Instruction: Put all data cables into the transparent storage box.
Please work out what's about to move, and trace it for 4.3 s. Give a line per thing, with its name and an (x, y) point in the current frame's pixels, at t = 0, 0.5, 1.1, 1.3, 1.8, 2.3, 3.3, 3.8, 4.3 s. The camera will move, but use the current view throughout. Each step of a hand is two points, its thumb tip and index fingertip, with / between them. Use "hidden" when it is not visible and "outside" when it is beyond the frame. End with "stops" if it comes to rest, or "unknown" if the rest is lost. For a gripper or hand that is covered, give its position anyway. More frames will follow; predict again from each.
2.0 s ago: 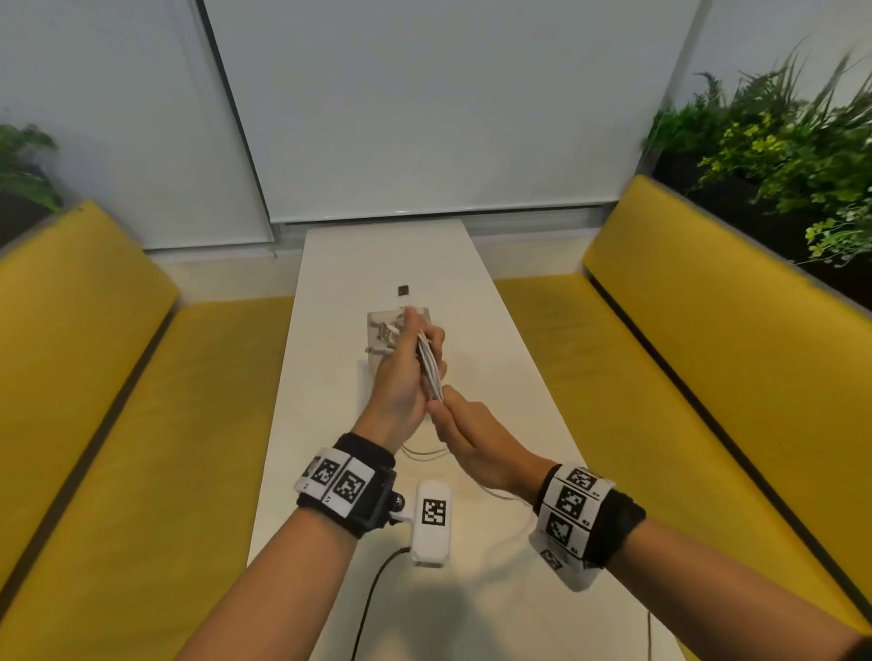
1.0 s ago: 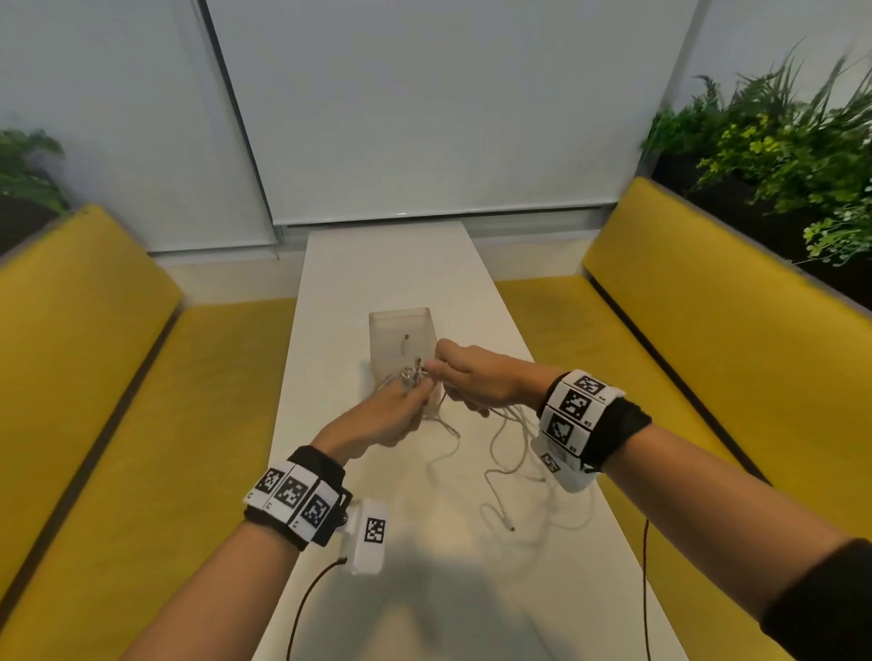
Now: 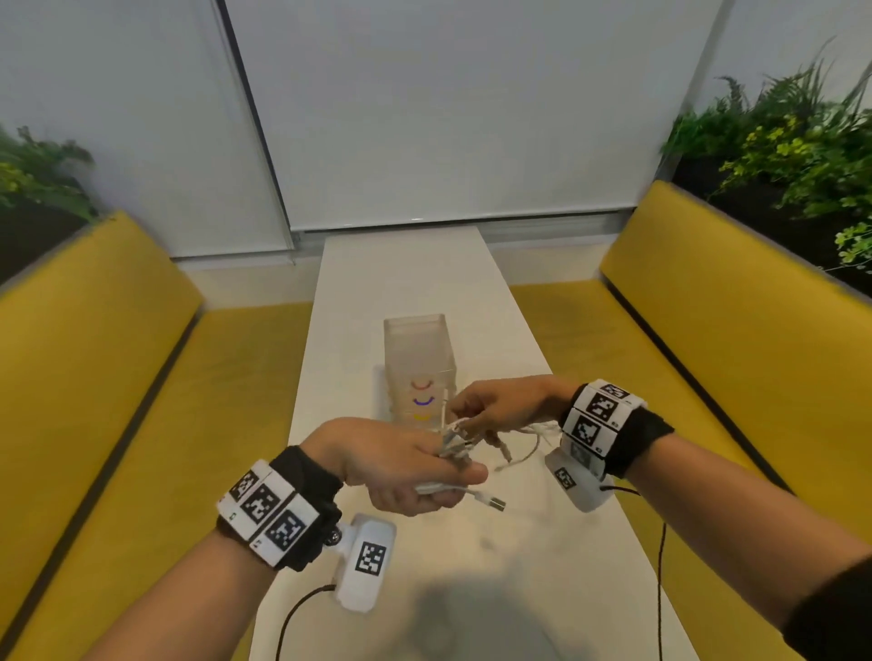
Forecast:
bundle of white data cables: (459, 444) (425, 390) (424, 375) (427, 371) (467, 431) (457, 425) (441, 379) (471, 409) (489, 415)
left hand: (486, 470)/(441, 493) (448, 370)/(439, 416) (432, 332)/(441, 350) (434, 334)/(444, 356) (499, 446)/(465, 469) (476, 446)/(480, 451) (475, 420)/(457, 395) (393, 420)/(403, 433) (423, 392)/(421, 392)
right hand: (451, 436)/(460, 445) (435, 368)/(449, 385) (439, 419)/(433, 389) (435, 414)/(444, 416) (453, 453)/(452, 459) (438, 388)/(433, 438) (467, 362)/(460, 372) (502, 397)/(490, 404) (523, 410)/(512, 418)

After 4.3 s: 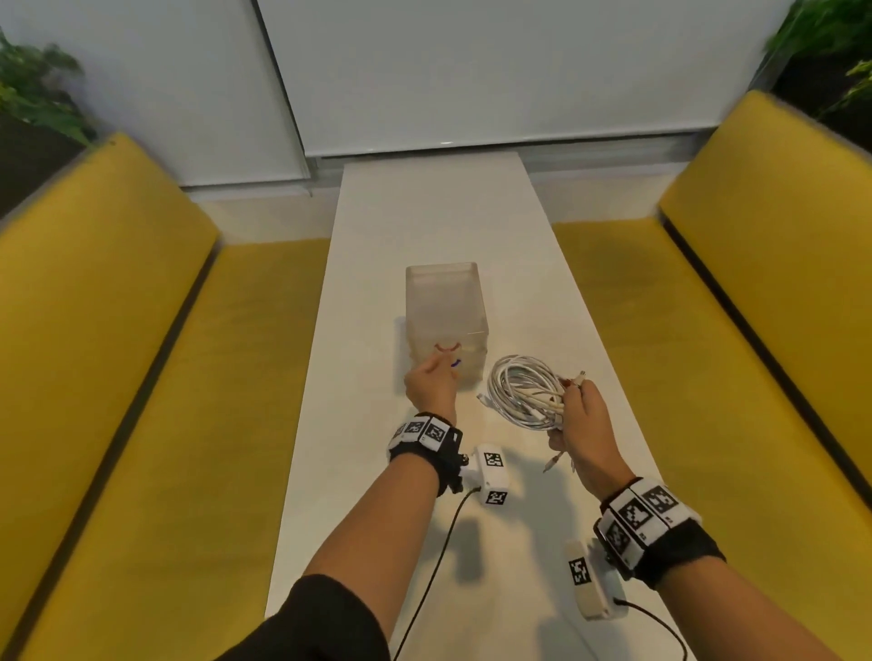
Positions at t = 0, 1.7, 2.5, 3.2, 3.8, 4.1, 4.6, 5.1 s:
bundle of white data cables: (526, 391) (446, 360) (439, 357) (432, 359) (435, 364) (438, 365) (437, 362) (440, 357)
transparent storage box drawer: (446, 313) (424, 393) (420, 369) (419, 368) (420, 359) (423, 357) (418, 354) (427, 348)
left hand: (448, 355)/(447, 354) (451, 444)/(442, 444) (441, 432)/(441, 430) (438, 424)/(436, 422) (450, 408)/(435, 412) (451, 404)/(438, 408) (449, 400)/(434, 404) (453, 393)/(438, 395)
right hand: (568, 388)/(553, 396) (472, 364)/(472, 359) (430, 367)/(464, 337) (427, 370)/(439, 336) (450, 382)/(442, 344) (456, 385)/(441, 356) (447, 366)/(437, 350) (472, 384)/(458, 351)

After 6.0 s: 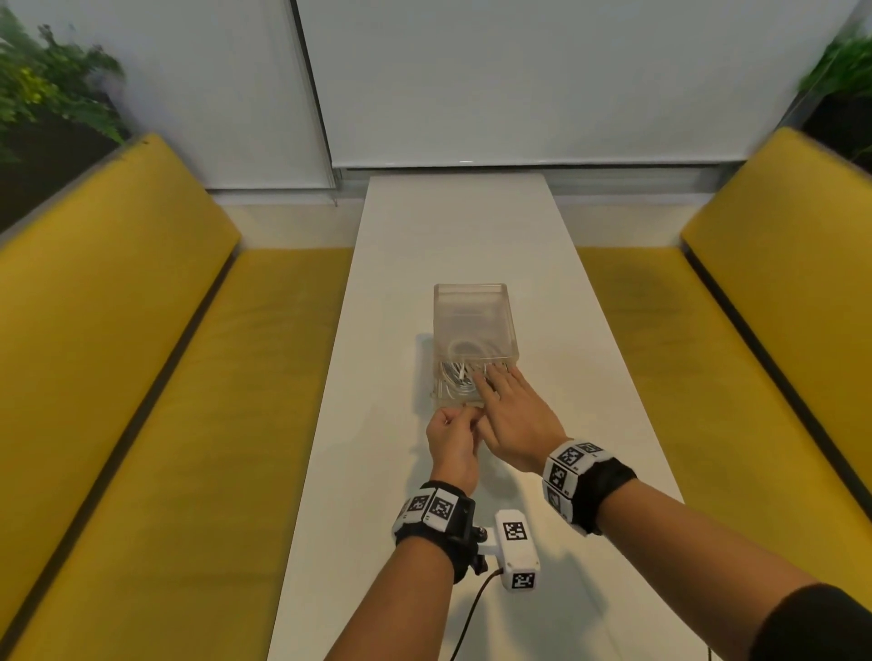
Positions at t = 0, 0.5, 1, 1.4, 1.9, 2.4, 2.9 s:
bundle of white data cables: (466, 368) (470, 356) stops

